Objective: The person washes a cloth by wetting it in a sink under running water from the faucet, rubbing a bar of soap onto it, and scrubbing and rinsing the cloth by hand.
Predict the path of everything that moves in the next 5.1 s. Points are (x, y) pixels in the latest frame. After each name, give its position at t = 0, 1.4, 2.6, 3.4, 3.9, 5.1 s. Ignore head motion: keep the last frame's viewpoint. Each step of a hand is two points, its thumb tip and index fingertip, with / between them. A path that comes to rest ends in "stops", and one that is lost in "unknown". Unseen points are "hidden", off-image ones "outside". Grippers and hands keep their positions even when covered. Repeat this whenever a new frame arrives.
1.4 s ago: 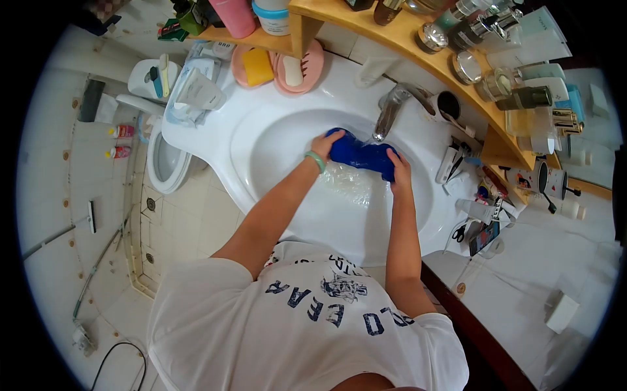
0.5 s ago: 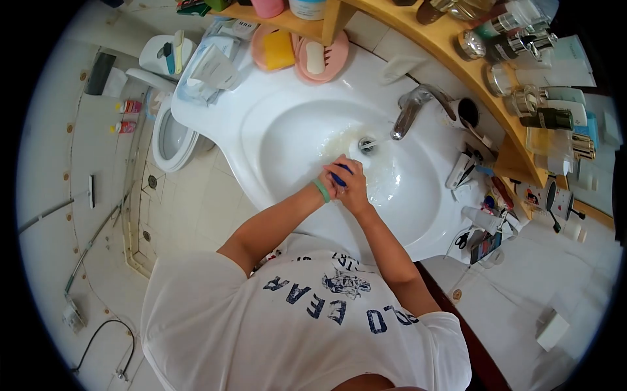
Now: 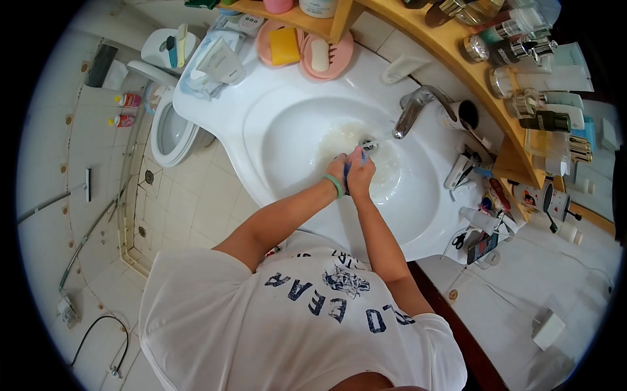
blue cloth: (350, 170) (371, 151) (364, 141) (377, 147) (368, 166) (370, 144)
left hand: (346, 153)/(355, 157) (378, 136)/(379, 136) (327, 131)/(334, 113) (372, 132)/(381, 142) (375, 133)/(377, 137) (368, 131)/(379, 138)
right hand: (355, 149)/(351, 158) (386, 140)/(383, 142) (391, 169)/(400, 153) (366, 146)/(376, 146) (375, 133)/(382, 136) (362, 139)/(373, 139)

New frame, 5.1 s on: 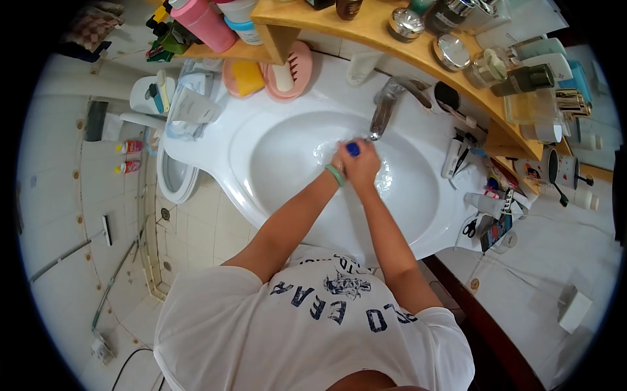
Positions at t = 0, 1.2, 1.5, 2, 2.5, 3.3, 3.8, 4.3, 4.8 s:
blue cloth: (353, 150) (365, 155) (355, 157) (352, 150) (346, 144) (354, 153) (349, 151) (366, 152) (341, 157)
left hand: (350, 137)/(363, 141) (350, 143)/(358, 136) (347, 130)/(359, 139) (347, 132)/(358, 139) (323, 141)/(319, 125) (346, 131)/(357, 137) (301, 140)/(303, 128) (363, 147)/(360, 130) (327, 174)/(347, 161)
right hand: (342, 147)/(355, 145) (377, 150)/(366, 144) (351, 159)/(360, 150) (343, 148)/(356, 143) (378, 141)/(379, 131) (361, 135)/(368, 138) (393, 152)/(398, 145) (395, 157)/(396, 149) (431, 98)/(418, 109)

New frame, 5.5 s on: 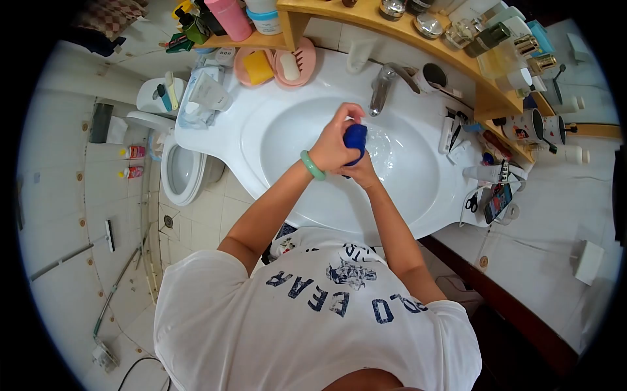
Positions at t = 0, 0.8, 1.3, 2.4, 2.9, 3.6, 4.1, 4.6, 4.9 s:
blue cloth: (355, 143) (343, 173) (332, 168) (334, 162) (335, 172) (339, 162) (326, 174) (333, 156) (335, 153)
left hand: (355, 148)/(361, 116) (331, 161)/(342, 150) (321, 178)/(319, 173) (317, 164)/(319, 161) (340, 187)/(336, 182) (317, 166)/(333, 137) (326, 151)/(335, 144) (323, 168)/(322, 161) (340, 173)/(329, 169)
right hand: (332, 174)/(339, 139) (340, 174)/(326, 179) (339, 169)/(339, 159) (334, 176)/(329, 156) (345, 167)/(331, 152) (335, 177)/(332, 178) (329, 182)/(315, 187) (347, 160)/(336, 140) (348, 151)/(335, 133)

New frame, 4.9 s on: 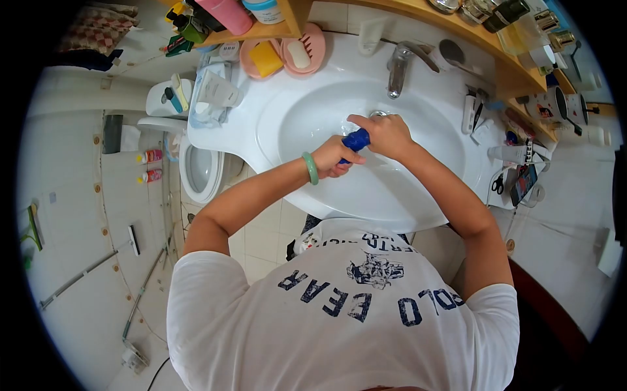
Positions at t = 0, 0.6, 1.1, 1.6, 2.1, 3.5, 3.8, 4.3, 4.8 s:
blue cloth: (356, 141) (360, 139) (386, 123) (399, 115) (384, 115) (370, 120) (377, 119) (376, 125) (377, 120)
left hand: (363, 161)/(351, 158) (365, 137)/(362, 150) (379, 128)/(371, 124) (394, 120)/(398, 105) (381, 100)/(383, 98) (357, 106)/(370, 103) (363, 100)/(369, 107) (364, 108)/(360, 111) (365, 108)/(362, 113)
right hand: (369, 137)/(354, 120) (357, 140)/(357, 120) (430, 78)/(422, 84) (434, 58)/(427, 69) (387, 124)/(387, 110) (393, 101)/(382, 108) (377, 108)/(378, 109) (390, 105)/(384, 110) (386, 115)/(389, 105)

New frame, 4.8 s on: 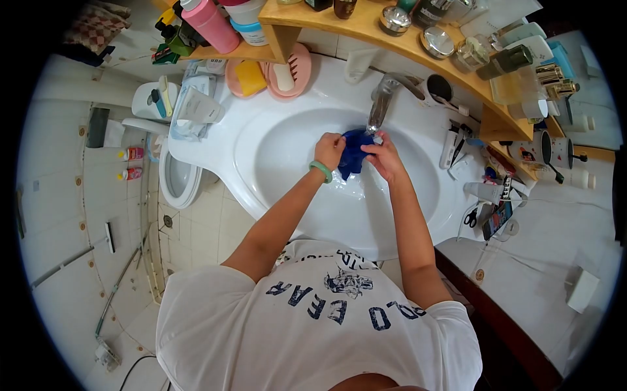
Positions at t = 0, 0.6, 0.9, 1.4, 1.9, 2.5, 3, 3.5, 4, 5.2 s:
blue cloth: (355, 151) (355, 146) (349, 148) (360, 158) (371, 152) (343, 174) (333, 153) (334, 168) (329, 176) (331, 185)
left hand: (344, 137)/(340, 141) (322, 151)/(315, 145) (334, 124)/(344, 128) (357, 129)/(361, 136) (350, 153)/(354, 138) (345, 179)/(352, 169) (345, 164)/(339, 150) (317, 184)/(316, 154) (338, 179)/(341, 178) (322, 174)/(337, 168)
right hand: (364, 147)/(368, 136) (376, 139)/(374, 132) (351, 143)/(358, 132) (361, 131)/(368, 135) (392, 150)/(398, 150) (415, 114)/(418, 94) (311, 178)/(336, 138) (337, 176)/(338, 148) (357, 173)/(363, 153) (324, 190)/(325, 192)

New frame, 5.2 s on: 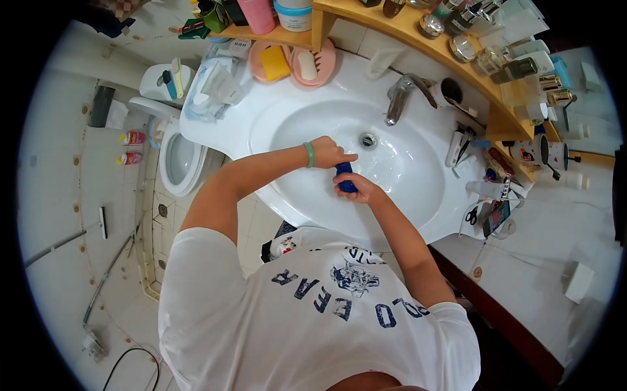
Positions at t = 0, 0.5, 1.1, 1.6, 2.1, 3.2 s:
blue cloth: (345, 175) (349, 171) (338, 172) (341, 165) (346, 162) (316, 151)
left hand: (337, 163)/(351, 159) (349, 171)/(342, 178) (341, 190)/(330, 189) (328, 159)/(330, 154) (334, 153)/(334, 147) (311, 147)/(315, 149)
right hand: (339, 179)/(338, 181) (362, 187)/(358, 162) (351, 170)/(349, 164) (333, 182)/(341, 180) (334, 178)/(341, 173) (362, 149)/(354, 139)

